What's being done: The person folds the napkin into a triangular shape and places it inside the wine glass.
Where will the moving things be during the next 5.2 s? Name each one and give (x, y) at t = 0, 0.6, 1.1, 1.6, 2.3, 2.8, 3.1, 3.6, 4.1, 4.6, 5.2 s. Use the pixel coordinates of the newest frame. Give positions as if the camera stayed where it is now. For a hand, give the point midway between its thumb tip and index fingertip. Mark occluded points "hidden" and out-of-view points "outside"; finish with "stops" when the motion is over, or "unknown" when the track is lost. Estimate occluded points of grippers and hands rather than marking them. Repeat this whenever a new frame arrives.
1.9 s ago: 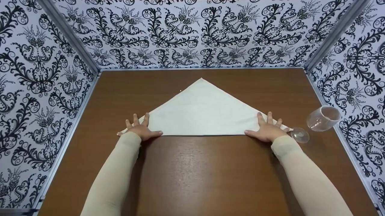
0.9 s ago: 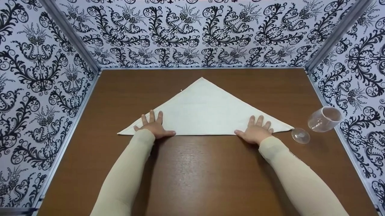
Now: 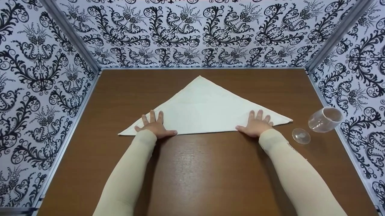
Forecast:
right hand: (246, 120) (245, 116) (233, 119) (233, 118) (226, 118) (225, 120) (225, 120) (225, 119) (229, 117) (227, 119) (227, 119)

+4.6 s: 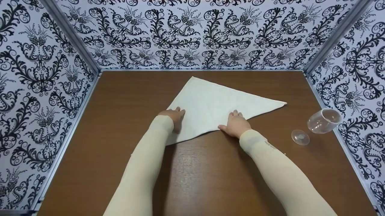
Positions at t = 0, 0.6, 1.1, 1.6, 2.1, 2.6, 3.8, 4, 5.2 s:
left hand: (182, 121) (184, 122) (186, 123) (185, 122) (185, 124) (190, 125) (192, 125) stops
right hand: (227, 120) (227, 121) (228, 119) (221, 121) (221, 122) (224, 119) (224, 120) (225, 119) (219, 124)

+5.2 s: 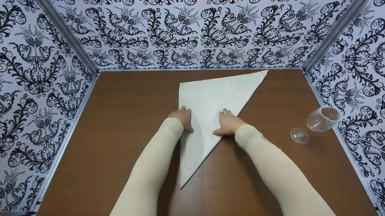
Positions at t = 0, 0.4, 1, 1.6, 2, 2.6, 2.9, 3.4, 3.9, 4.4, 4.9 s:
white cloth napkin: (208, 111) (208, 111) (207, 111) (208, 112) (209, 113) (211, 115) (213, 117) (213, 117) (214, 118) stops
right hand: (218, 123) (218, 121) (215, 126) (217, 125) (217, 126) (220, 127) (222, 127) (224, 128) (225, 126) (226, 124) (223, 126)

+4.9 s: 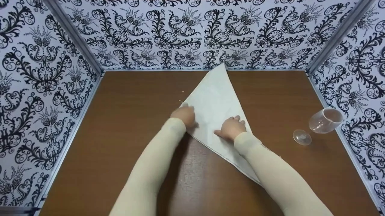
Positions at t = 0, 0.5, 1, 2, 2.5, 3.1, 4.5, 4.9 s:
right hand: (225, 127) (225, 127) (226, 128) (227, 128) (227, 127) (229, 128) (233, 128) (233, 128)

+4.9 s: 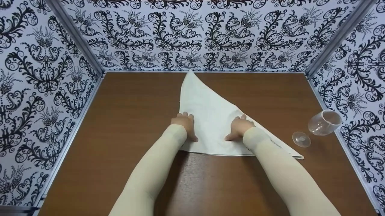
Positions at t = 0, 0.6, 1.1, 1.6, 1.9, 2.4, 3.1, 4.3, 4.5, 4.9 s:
left hand: (196, 132) (191, 129) (191, 129) (190, 133) (189, 133) (192, 127) (192, 129) (191, 126) (192, 127) (188, 125)
right hand: (233, 129) (232, 129) (232, 130) (231, 129) (231, 129) (236, 130) (235, 129) (240, 125) (241, 124) (243, 127)

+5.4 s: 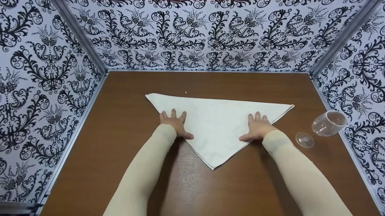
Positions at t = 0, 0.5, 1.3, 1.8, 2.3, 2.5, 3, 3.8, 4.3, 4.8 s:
right hand: (246, 127) (245, 128) (233, 135) (225, 143) (224, 152) (226, 159) (228, 164) (227, 161) (224, 163) (222, 161)

